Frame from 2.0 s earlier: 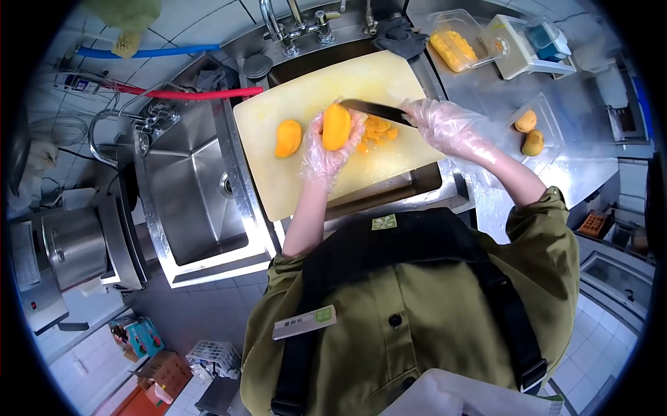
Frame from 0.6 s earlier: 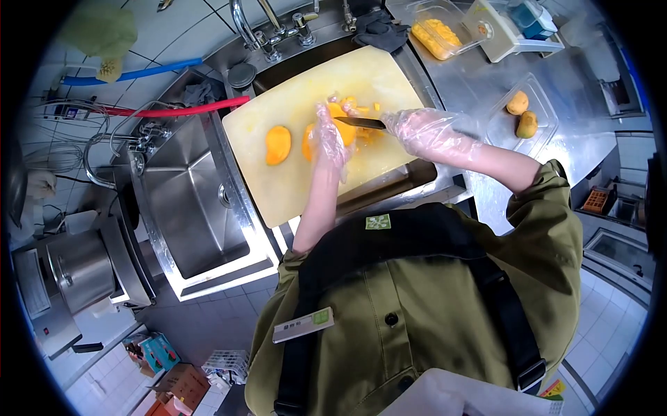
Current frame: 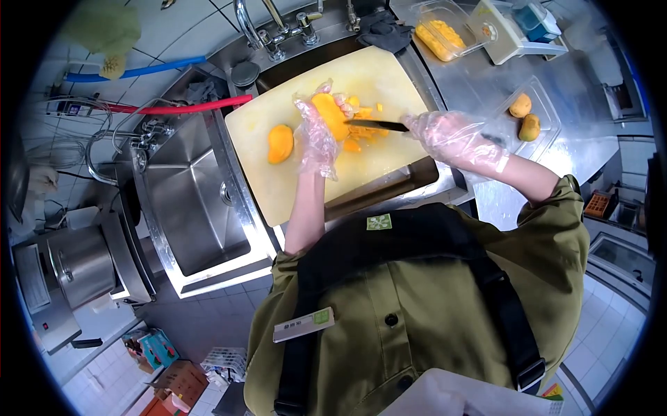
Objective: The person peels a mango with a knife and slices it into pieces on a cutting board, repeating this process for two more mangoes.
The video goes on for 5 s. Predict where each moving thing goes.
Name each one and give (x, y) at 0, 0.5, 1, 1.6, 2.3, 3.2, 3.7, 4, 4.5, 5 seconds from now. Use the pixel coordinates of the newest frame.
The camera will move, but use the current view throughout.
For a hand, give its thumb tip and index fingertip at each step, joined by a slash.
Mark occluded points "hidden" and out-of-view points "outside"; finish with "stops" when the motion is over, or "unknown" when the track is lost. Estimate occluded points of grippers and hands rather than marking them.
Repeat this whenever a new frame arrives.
kitchen knife: (397, 127) (397, 108) (392, 115) (391, 99) (366, 113) (359, 132) (360, 137) (358, 134) (350, 132) (350, 131)
mango half: (330, 115) (338, 109) (339, 108) (356, 112) (345, 120) (348, 140) (332, 134) (343, 139) (334, 140) (332, 143)
left hand: (298, 97)/(330, 87) (306, 96)/(330, 81) (314, 97)/(330, 79) (336, 109)/(338, 102) (345, 126)/(342, 118) (342, 148)/(344, 140) (344, 147)/(334, 139) (350, 148)/(345, 139) (331, 146)/(331, 134) (327, 151)/(326, 135)
right hand: (419, 132)/(407, 116) (419, 119)/(412, 105) (410, 125)/(405, 116) (375, 116)/(379, 111) (387, 128)/(377, 113) (379, 142)/(376, 131) (384, 154)/(376, 132) (380, 150)/(372, 125) (369, 145)/(364, 125) (365, 141)/(363, 133)

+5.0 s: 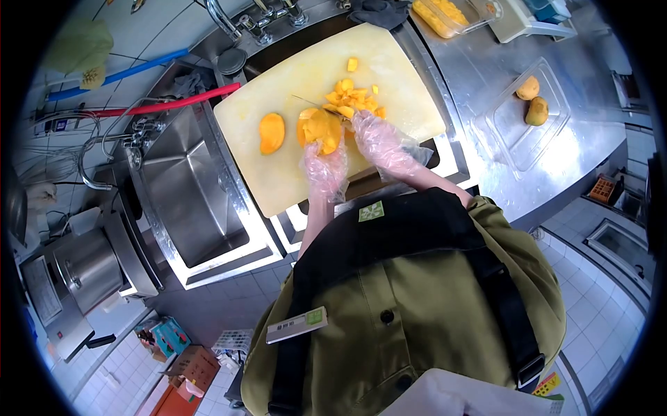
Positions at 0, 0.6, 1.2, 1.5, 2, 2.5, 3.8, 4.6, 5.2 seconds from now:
kitchen knife: (343, 116) (354, 118) (357, 115) (360, 119) (348, 119) (362, 108) (353, 123) (352, 116) (358, 120)
mango half: (323, 131) (328, 129) (337, 121) (327, 121) (326, 128) (342, 123) (335, 133) (333, 126) (339, 130)
left hand: (318, 141)/(317, 122) (318, 143)/(319, 122) (329, 125)/(334, 113) (334, 125)/(332, 120) (334, 131)/(333, 129) (342, 130)/(341, 123) (341, 141)/(330, 134) (342, 144)/(339, 134) (343, 143)/(339, 131)
right hand: (359, 128)/(357, 118) (370, 127)/(363, 110) (370, 135)/(367, 114) (376, 136)/(371, 115) (370, 134)/(362, 110) (379, 121)/(374, 110) (375, 138)/(371, 118) (373, 136)/(368, 119) (386, 131)/(371, 109)

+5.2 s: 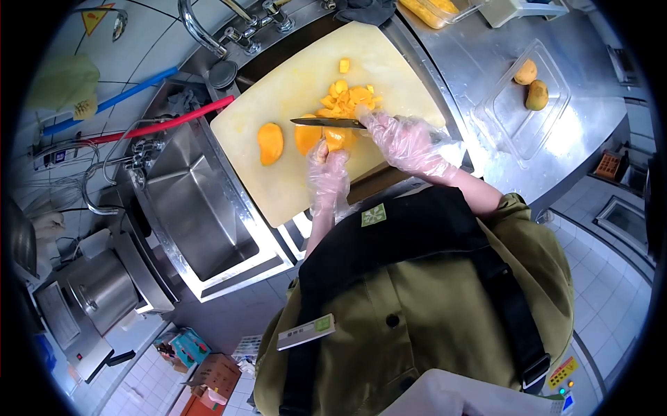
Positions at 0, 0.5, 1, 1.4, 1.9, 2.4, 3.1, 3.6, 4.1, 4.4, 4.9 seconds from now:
kitchen knife: (354, 124) (378, 112) (383, 104) (373, 124) (360, 120) (365, 134) (367, 118) (367, 121) (356, 118) (374, 122) (349, 96)
mango half: (307, 135) (307, 135) (307, 135) (307, 133) (314, 125) (305, 125) (310, 128) (302, 127) (309, 123) (292, 129) (327, 137)
left hand: (342, 149)/(336, 137) (326, 148)/(323, 131) (283, 115)/(266, 106) (294, 122)/(296, 108) (289, 111)/(310, 94) (273, 109)/(300, 89) (268, 109)/(301, 88) (268, 119)/(282, 92) (303, 120)/(293, 109) (274, 121)/(275, 100) (307, 138)/(312, 121)
right hand: (384, 133)/(367, 112) (395, 124)/(393, 117) (398, 118)/(401, 121) (392, 132)/(378, 115) (392, 128)/(374, 109) (400, 143)/(376, 122) (406, 124)/(375, 101) (401, 141)/(378, 115) (387, 128)/(365, 104) (389, 134)/(382, 118) (348, 107)/(343, 104)

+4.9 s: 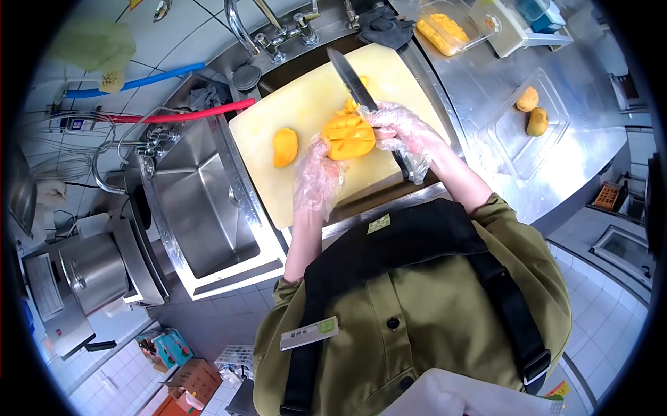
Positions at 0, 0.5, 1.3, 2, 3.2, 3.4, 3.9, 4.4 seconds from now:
kitchen knife: (368, 106) (361, 133) (356, 142) (370, 134) (373, 130) (367, 147) (362, 138) (374, 134)
mango half: (348, 136) (346, 140) (349, 147) (350, 150) (347, 149) (352, 146) (353, 161) (351, 153)
left hand: (326, 141)/(331, 127) (339, 145)/(339, 141) (347, 154)/(348, 144) (339, 166)/(335, 150) (344, 165)/(342, 148) (351, 169)/(348, 154) (342, 167)/(342, 152) (335, 164)/(334, 147)
right hand: (366, 116)/(362, 113) (388, 141)/(376, 124) (387, 152)/(370, 131) (380, 141)/(375, 131) (388, 140)/(380, 127) (396, 151)/(379, 133) (388, 151)/(376, 132) (390, 150)/(382, 136)

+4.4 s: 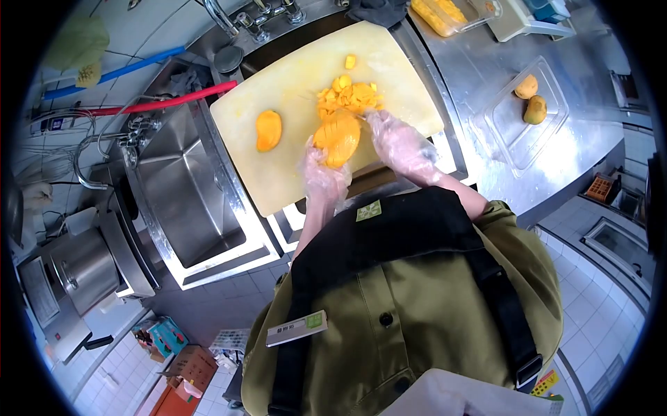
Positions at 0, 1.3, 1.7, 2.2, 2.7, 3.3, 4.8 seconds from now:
kitchen knife: (363, 116) (386, 99) (370, 106) (339, 122) (350, 132) (372, 154) (344, 114)
mango center slice with pit: (268, 130) (268, 130) (268, 123) (312, 135) (340, 151) (359, 167) (308, 98)
left hand: (320, 148)/(319, 130) (253, 65)/(255, 66) (277, 123)/(258, 124) (311, 138)/(303, 116) (337, 157)/(335, 126) (358, 186)/(376, 131) (295, 109)/(305, 96)
right hand: (380, 133)/(371, 119) (396, 114)/(391, 111) (384, 117)/(381, 119) (370, 131)/(353, 107) (390, 136)/(372, 112) (405, 143)/(387, 125) (386, 117)/(360, 98)

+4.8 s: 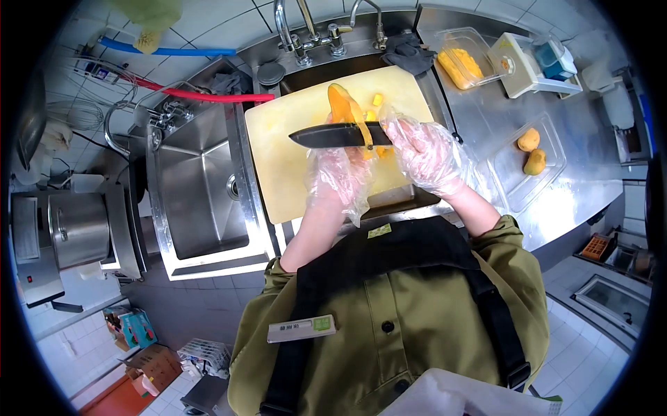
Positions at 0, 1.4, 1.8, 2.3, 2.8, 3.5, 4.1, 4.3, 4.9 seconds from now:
kitchen knife: (373, 134) (319, 124) (309, 113) (290, 90) (325, 97) (301, 96) (294, 79) (294, 80) (291, 64)
mango center slice with pit: (345, 118) (297, 127) (306, 130) (286, 124) (272, 112) (286, 95) (288, 100) (282, 100) (285, 92)
left hand: (334, 123)/(343, 116) (288, 144)/(285, 119) (294, 149)/(299, 126) (278, 139)/(277, 112) (261, 114)/(277, 98) (266, 99)/(271, 90) (274, 107)/(278, 71) (272, 108)/(271, 73) (276, 95)/(291, 72)
right hand: (405, 143)/(389, 122) (357, 122)/(324, 107) (347, 118)/(316, 98) (305, 101)/(295, 90) (329, 104)/(327, 104) (339, 95)/(302, 77) (328, 83)/(301, 64) (327, 81)/(297, 64) (306, 71)/(301, 66)

